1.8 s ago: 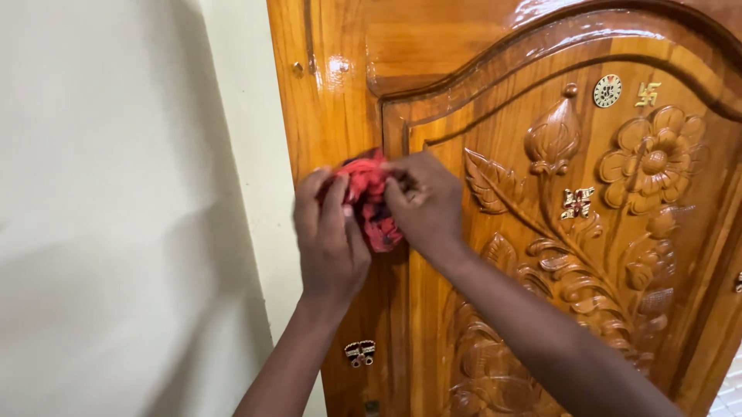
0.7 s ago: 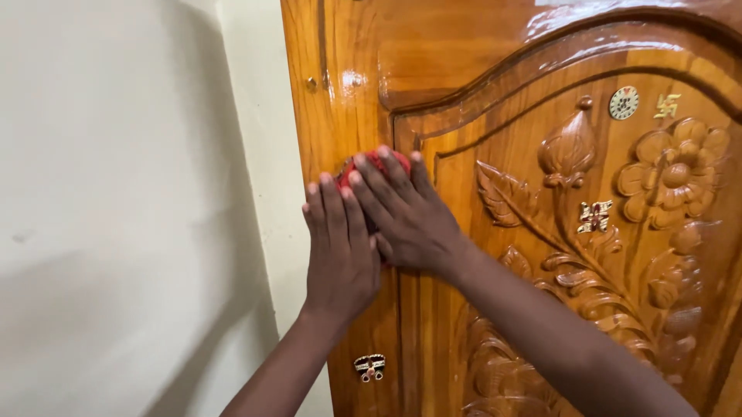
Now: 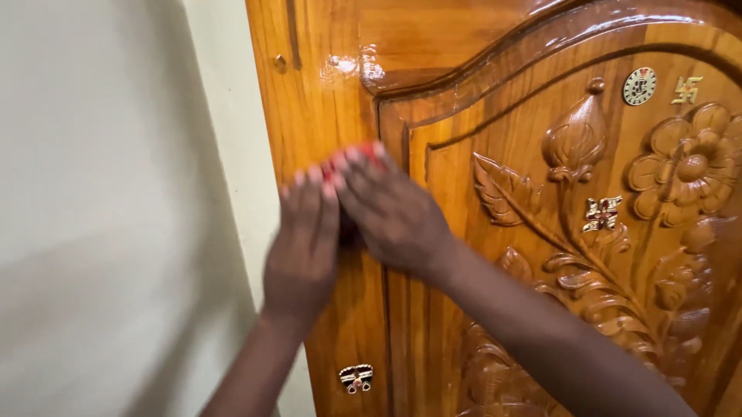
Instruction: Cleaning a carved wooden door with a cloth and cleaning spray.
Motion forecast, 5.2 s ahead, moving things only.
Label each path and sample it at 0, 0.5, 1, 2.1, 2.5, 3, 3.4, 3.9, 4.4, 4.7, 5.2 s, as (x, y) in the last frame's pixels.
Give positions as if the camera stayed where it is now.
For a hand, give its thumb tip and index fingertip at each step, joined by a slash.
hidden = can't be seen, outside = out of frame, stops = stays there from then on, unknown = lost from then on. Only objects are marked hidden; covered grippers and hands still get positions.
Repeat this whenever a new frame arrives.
red patterned cloth: (345, 181) (356, 212) outside (442, 237) (500, 143) (554, 189) (494, 232) (495, 233) (527, 210) (521, 212) (532, 215)
left hand: (325, 217)/(326, 180) (335, 255)/(329, 224) (287, 52)/outside (434, 294)/(439, 271) (479, 201)/(481, 163) (523, 244)/(531, 214) (462, 220)/(476, 189) (478, 224)/(488, 202) (504, 235)/(504, 186) (500, 230)/(500, 185) (511, 229)/(504, 187)
right hand: (358, 198)/(336, 172) (360, 243)/(333, 217) (288, 35)/outside (458, 279)/(455, 272) (494, 201)/(485, 157) (535, 241)/(540, 199) (496, 219)/(491, 184) (505, 238)/(510, 205) (529, 212)/(536, 181) (519, 218)/(521, 184) (547, 210)/(538, 186)

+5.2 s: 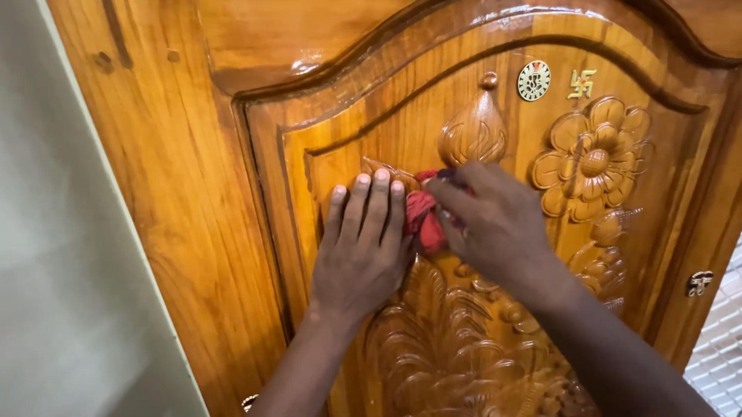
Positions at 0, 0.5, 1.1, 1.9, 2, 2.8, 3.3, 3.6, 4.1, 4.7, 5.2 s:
red patterned cloth: (425, 213) (429, 201) (434, 155) (424, 182) (424, 183) (435, 187) (444, 188) (443, 186) (445, 184) (454, 171) (466, 166)
left hand: (407, 229)/(394, 184) (405, 229)/(413, 196) (411, 229)/(400, 185) (409, 228)/(403, 183) (410, 229)/(403, 183) (415, 223)/(408, 179) (417, 229)/(411, 180) (417, 224)/(411, 176) (418, 225)/(412, 176) (426, 228)/(419, 174) (428, 229)/(434, 170)
right hand: (442, 207)/(428, 182) (441, 197)/(426, 181) (434, 141)/(429, 132) (422, 182)/(428, 176) (422, 180)/(426, 171) (433, 184)/(434, 176) (453, 188)/(441, 180) (456, 187)/(442, 181) (453, 186)/(444, 176) (454, 179)/(440, 127) (451, 166)/(462, 109)

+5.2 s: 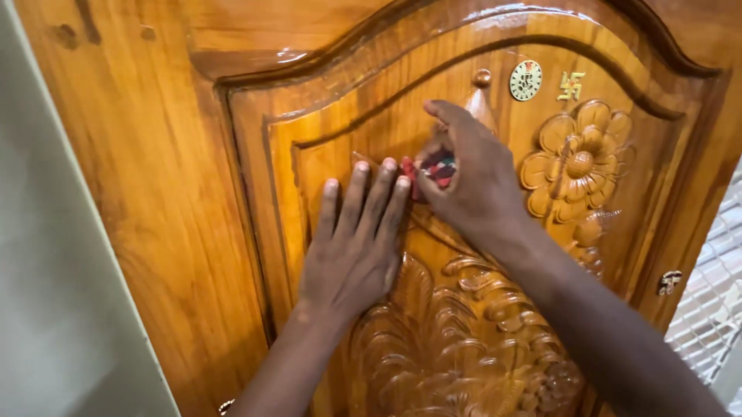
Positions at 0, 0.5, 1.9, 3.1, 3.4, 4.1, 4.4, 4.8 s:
red patterned cloth: (430, 173) (417, 185) (379, 212) (352, 173) (356, 192) (336, 177) (337, 186) (341, 171)
left hand: (392, 234)/(399, 176) (392, 233)/(389, 178) (376, 238)/(368, 181) (367, 227)/(339, 171) (368, 233)/(347, 177) (360, 231)/(320, 172) (365, 228)/(326, 175) (365, 231)/(329, 175)
right hand: (416, 172)/(426, 115) (401, 181)/(422, 147) (382, 231)/(376, 184) (362, 176)/(348, 152) (362, 182)/(352, 158) (345, 186)/(331, 162) (351, 195)/(335, 169) (353, 213)/(339, 194)

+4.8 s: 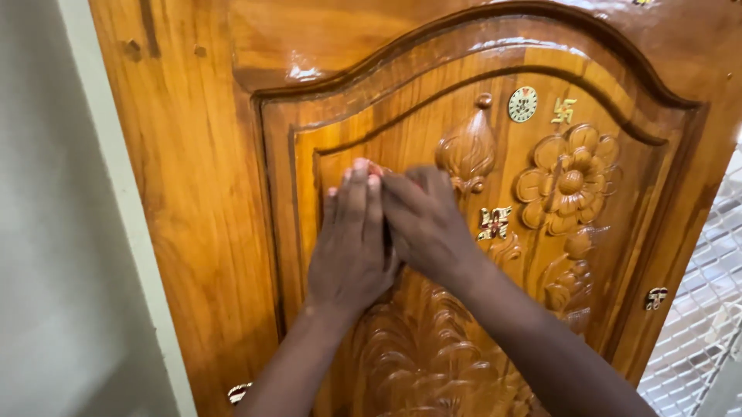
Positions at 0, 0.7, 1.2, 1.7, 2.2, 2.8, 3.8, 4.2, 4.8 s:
red patterned cloth: (377, 176) (403, 175) hidden hidden hidden (401, 231) (473, 202) (498, 192) (434, 176)
left hand: (394, 232)/(366, 179) (400, 243)/(385, 182) (380, 245)/(374, 187) (390, 281)/(402, 237) (415, 281)/(426, 240) (398, 212)/(396, 165) (495, 188)/(500, 154) (495, 197)/(498, 163) (451, 203)/(451, 173)
right hand: (386, 215)/(376, 196) (401, 184)/(398, 157) (377, 214)/(361, 176) (402, 276)/(386, 236) (405, 266)/(398, 235) (407, 211)/(389, 169) (502, 189)/(490, 172) (504, 201)/(495, 179) (466, 202)/(458, 188)

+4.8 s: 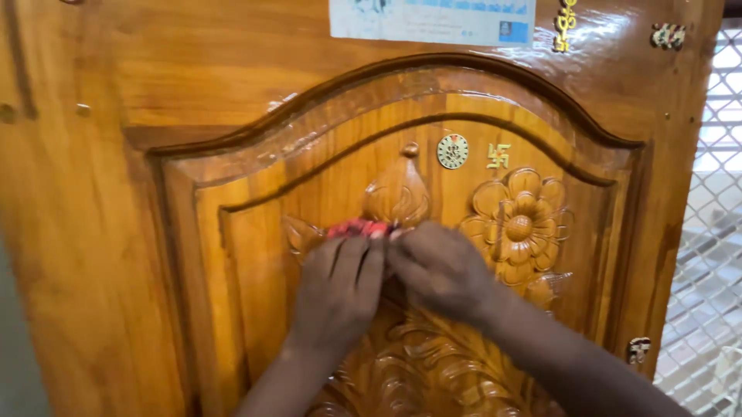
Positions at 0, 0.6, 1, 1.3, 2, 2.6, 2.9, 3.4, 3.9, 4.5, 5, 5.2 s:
red patterned cloth: (361, 232) (406, 192) (394, 233) (397, 202) (388, 211) (328, 190) (316, 270) (365, 220) (357, 193) (337, 243) (267, 181) (207, 142)
left hand: (380, 260)/(376, 228) (402, 218)/(407, 194) (401, 262)/(412, 234) (403, 232)/(411, 207) (375, 240)/(375, 224) (315, 214)/(324, 196) (315, 299)/(323, 283) (365, 252)/(368, 228) (336, 225)/(347, 170) (304, 264)/(320, 221) (242, 218)/(249, 166) (221, 186)/(208, 132)
right hand: (397, 258)/(386, 244) (428, 212)/(414, 191) (439, 250)/(419, 232) (447, 229)/(425, 214) (414, 225)/(400, 200) (352, 209)/(327, 183) (354, 280)/(323, 267) (372, 254)/(365, 235) (375, 212)/(359, 194) (347, 269)/(333, 256) (281, 212)/(261, 188) (239, 175)/(214, 146)

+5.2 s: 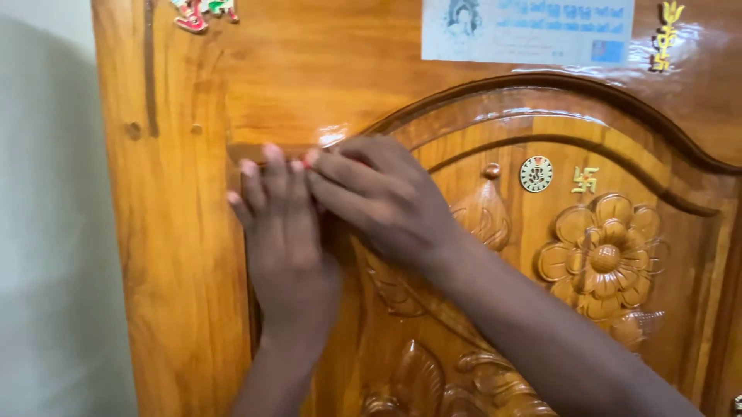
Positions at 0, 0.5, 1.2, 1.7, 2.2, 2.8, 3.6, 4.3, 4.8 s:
red patterned cloth: (307, 168) (466, 100) (520, 87) (611, 108) (303, 191) (388, 240) (439, 258) (358, 268) (329, 277)
left hand: (312, 208)/(306, 158) (433, 141)/(437, 82) (494, 138)/(507, 78) (584, 145)/(598, 107) (284, 246)/(297, 203) (398, 282)/(422, 230) (450, 279)/(475, 224) (429, 254)/(421, 200) (385, 271)/(371, 218)
right hand: (334, 201)/(318, 174) (472, 129)/(454, 108) (537, 123)/(523, 91) (625, 127)/(613, 104) (327, 217)/(300, 202) (443, 256)/(435, 234) (494, 272)/(495, 234) (447, 275)/(443, 227) (402, 261)/(395, 209)

